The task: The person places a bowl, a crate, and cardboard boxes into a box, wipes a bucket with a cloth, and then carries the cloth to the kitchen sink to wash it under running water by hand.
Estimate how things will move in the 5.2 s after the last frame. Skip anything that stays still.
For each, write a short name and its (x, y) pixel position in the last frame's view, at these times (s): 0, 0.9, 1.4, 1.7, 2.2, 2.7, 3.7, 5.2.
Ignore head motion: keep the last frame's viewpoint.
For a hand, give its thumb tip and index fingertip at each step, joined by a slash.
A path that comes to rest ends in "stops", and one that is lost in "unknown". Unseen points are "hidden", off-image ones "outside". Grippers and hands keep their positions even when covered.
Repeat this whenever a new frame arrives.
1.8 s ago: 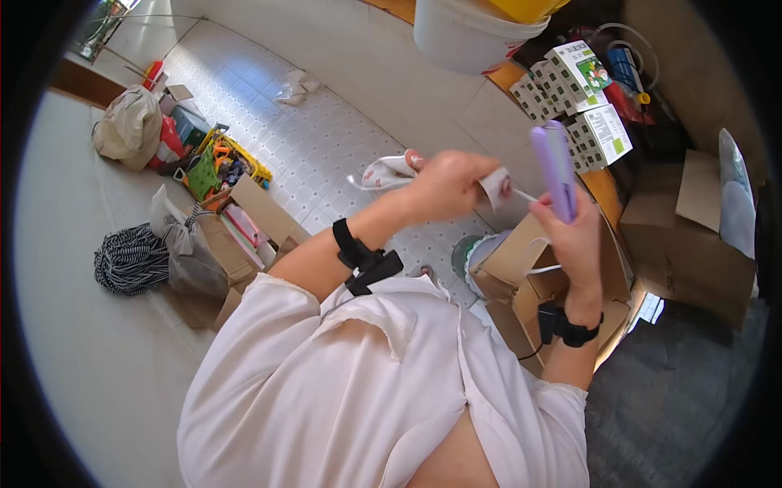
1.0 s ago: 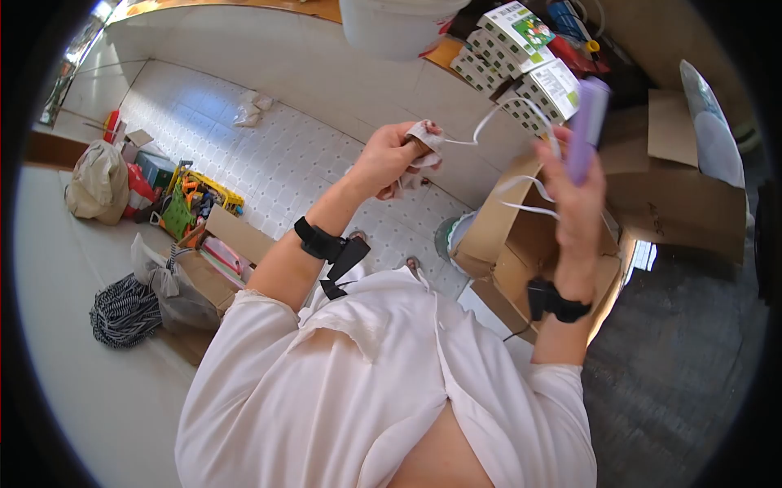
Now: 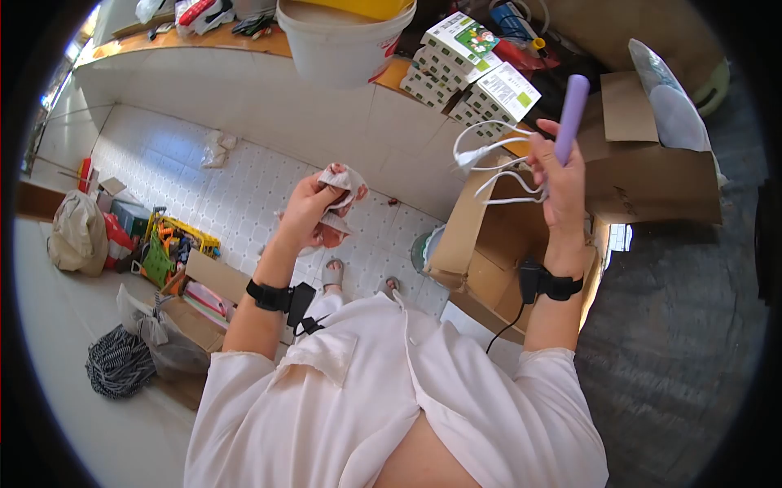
white and pink cloth: (337, 201) (345, 225) (376, 220) (392, 223) (393, 217) (320, 224) (177, 138) (228, 146)
purple hair straightener with cord: (569, 122) (507, 50) (504, 73) stops
left hand: (344, 184)/(350, 184) (351, 216)/(360, 215) (381, 201)/(387, 210) (395, 203)/(402, 208) (388, 195)/(396, 191) (318, 193)/(324, 186) (176, 117)/(181, 115) (232, 127)/(239, 128)
right hand: (537, 137)/(542, 130) (499, 59)/(514, 48) (544, 78)/(545, 75) (582, 161)/(576, 159) (604, 211)/(597, 204) (475, 234)/(466, 216) unknown

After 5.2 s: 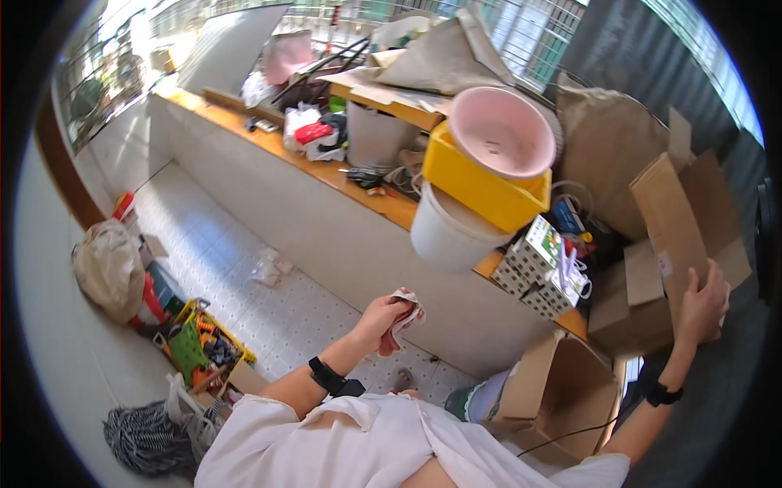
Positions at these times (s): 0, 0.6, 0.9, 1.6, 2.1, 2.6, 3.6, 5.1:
white and pink cloth: (402, 317) (485, 376) (506, 396) (497, 387) (495, 387) (499, 385) (478, 371) (393, 221)
small cardboard box: (687, 226) (648, 409) (629, 425) (596, 415) (592, 409) (593, 407) (564, 415) (564, 415)
pink plastic bowl: (501, 132) (501, 132) (501, 132) (501, 132) (501, 132) (501, 132) (501, 132) (573, 80)
left hand: (409, 303)/(416, 306) (497, 356)/(501, 361) (518, 378)/(521, 384) (505, 375)/(509, 379) (503, 373)/(507, 377) (505, 371)/(508, 379) (487, 350)/(492, 356) (396, 204)/(400, 207)
right hand: (701, 269)/(714, 259) (634, 440)/(647, 433) (614, 453)/(625, 445) (590, 427)/(594, 421) (583, 410)/(581, 407) (570, 406)/(569, 403) (576, 372)/(579, 365) (604, 113)/(600, 117)

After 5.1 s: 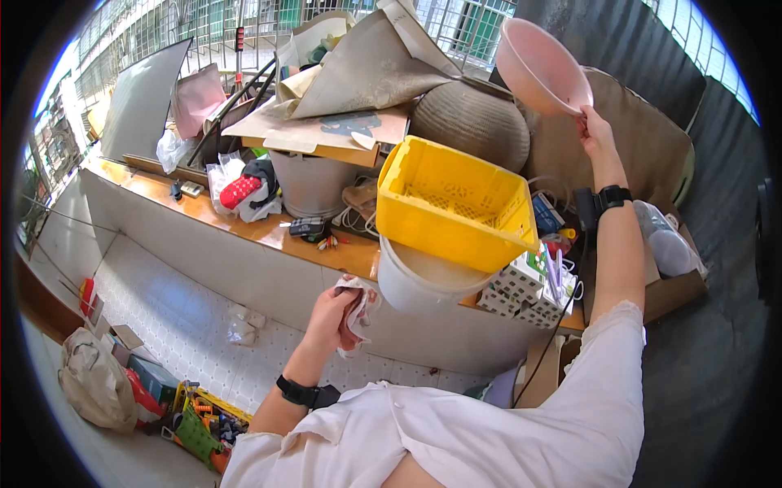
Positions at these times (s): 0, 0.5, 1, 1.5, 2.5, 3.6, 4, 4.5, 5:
white and pink cloth: (358, 310) (358, 302) (373, 305) (389, 341) (530, 404) (582, 392) (577, 395) (574, 399) (484, 391)
large open cardboard box: (544, 366) (544, 366) (544, 366) (544, 366) (544, 366) (544, 366) (569, 385) (564, 387) (567, 379)
pink plastic bowl: (542, 68) (496, 66) hidden hidden hidden hidden hidden hidden hidden
yellow plastic crate: (455, 204) (455, 204) (446, 206) (547, 227) (619, 383) (588, 371) (599, 369) stops
left hand: (356, 288)/(361, 289) (352, 282)/(358, 281) (369, 284)/(376, 284) (393, 324)/(400, 326) (536, 390)/(537, 392) (582, 391)/(576, 391) (580, 393)/(574, 395) (579, 393)/(574, 394) (492, 382)/(490, 386)
right hand: (582, 103)/(578, 108) (538, 60)/(533, 68) (492, 247)/(489, 218) (588, 284)/(590, 276) (644, 392)/(643, 378) (593, 384)/(596, 373) (598, 359)/(597, 356) (608, 428)/(591, 442) (601, 421)/(589, 425)

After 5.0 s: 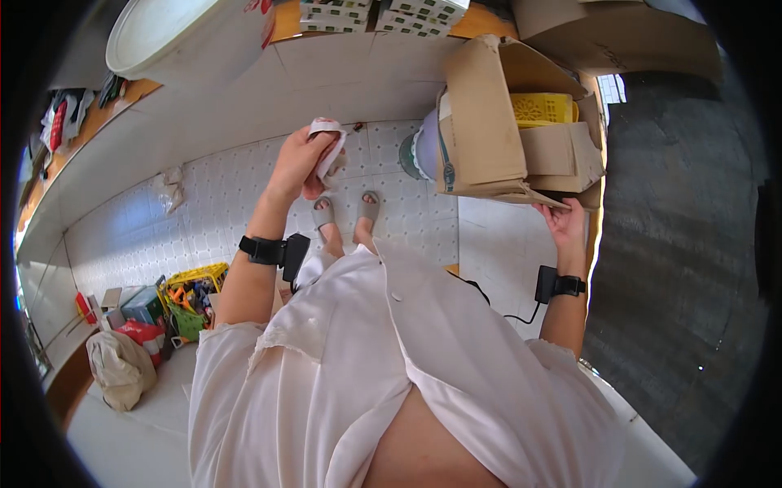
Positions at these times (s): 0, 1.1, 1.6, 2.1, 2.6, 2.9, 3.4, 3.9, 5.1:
white and pink cloth: (328, 151) (363, 163) (371, 152) (405, 158) (345, 157) (328, 162) (370, 163) (331, 163) (169, 220)
large open cardboard box: (519, 122) (523, 125) (545, 214) (533, 253) (530, 129) (530, 128) (530, 130) (533, 120) (533, 120)
left hand: (334, 134)/(339, 140) (371, 145)/(375, 155) (380, 137)/(385, 146) (417, 145)/(416, 157) (354, 138)/(359, 146) (333, 140)/(341, 148) (381, 143)/(385, 154) (336, 136)/(344, 144) (152, 202)/(161, 199)
right hand: (563, 196)/(546, 197) (587, 173)/(575, 175) (596, 291)/(586, 278) (563, 331)/(553, 320) (565, 206)/(555, 202) (564, 194)/(552, 192) (568, 203)/(551, 203) (559, 186)/(530, 210) (271, 86)/(264, 121)

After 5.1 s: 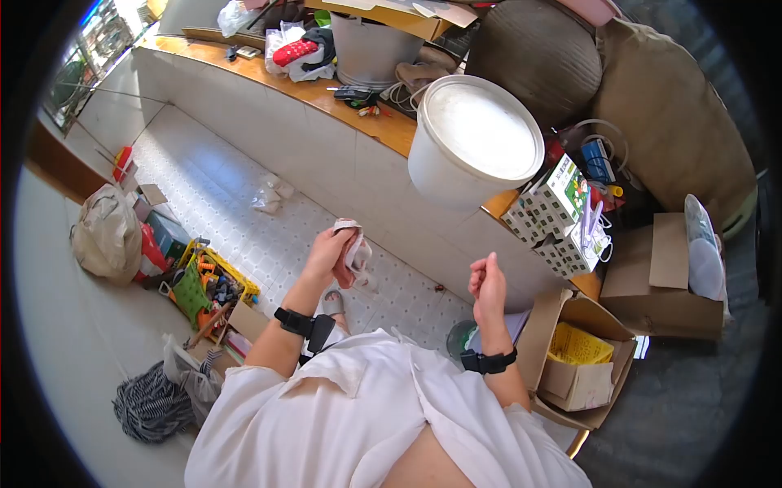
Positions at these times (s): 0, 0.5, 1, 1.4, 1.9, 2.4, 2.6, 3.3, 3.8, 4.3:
white and pink cloth: (352, 253) (313, 212) (321, 203) (397, 175) (445, 185) (443, 174) (447, 174) (446, 169) (448, 168) (423, 182)
left hand: (354, 228)/(359, 234) (316, 193)/(321, 198) (319, 178)/(324, 183) (408, 156)/(411, 163) (451, 172)/(449, 169) (453, 173)/(451, 169) (454, 170)/(451, 166) (454, 173)/(450, 167) (458, 175)/(456, 168) (434, 183)/(435, 180)
right hand: (496, 255)/(476, 269) (511, 204)/(492, 205) (520, 166)/(527, 173) (522, 169)/(530, 177) (520, 170)/(520, 178) (464, 162)/(479, 157) (464, 158)/(475, 158) (431, 110)/(450, 118) (426, 109)/(439, 123) (431, 136)/(447, 144)

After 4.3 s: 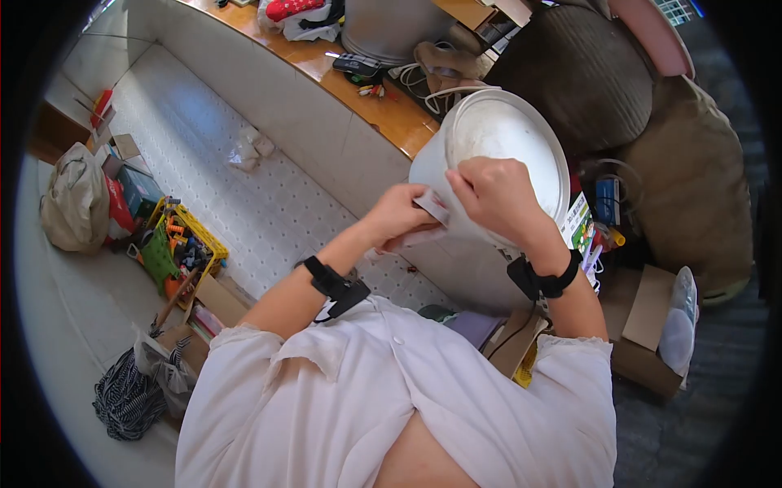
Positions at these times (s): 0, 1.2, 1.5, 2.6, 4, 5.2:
white and pink cloth: (428, 213) (461, 196) (458, 210) (431, 171) (409, 146) (432, 102)
white lidded bucket: (492, 165) (497, 140) (503, 145) (469, 125) (480, 149) (450, 109)
left hand: (440, 218)/(442, 212) (464, 201)/(463, 196) (467, 219)/(466, 210) (433, 173)/(429, 166) (428, 108)/(435, 120) (425, 106)/(436, 96)
right hand: (455, 177)/(471, 188) (467, 147)/(485, 172) (470, 168)/(487, 185) (433, 103)/(451, 126) (440, 107)/(457, 130) (435, 93)/(456, 119)

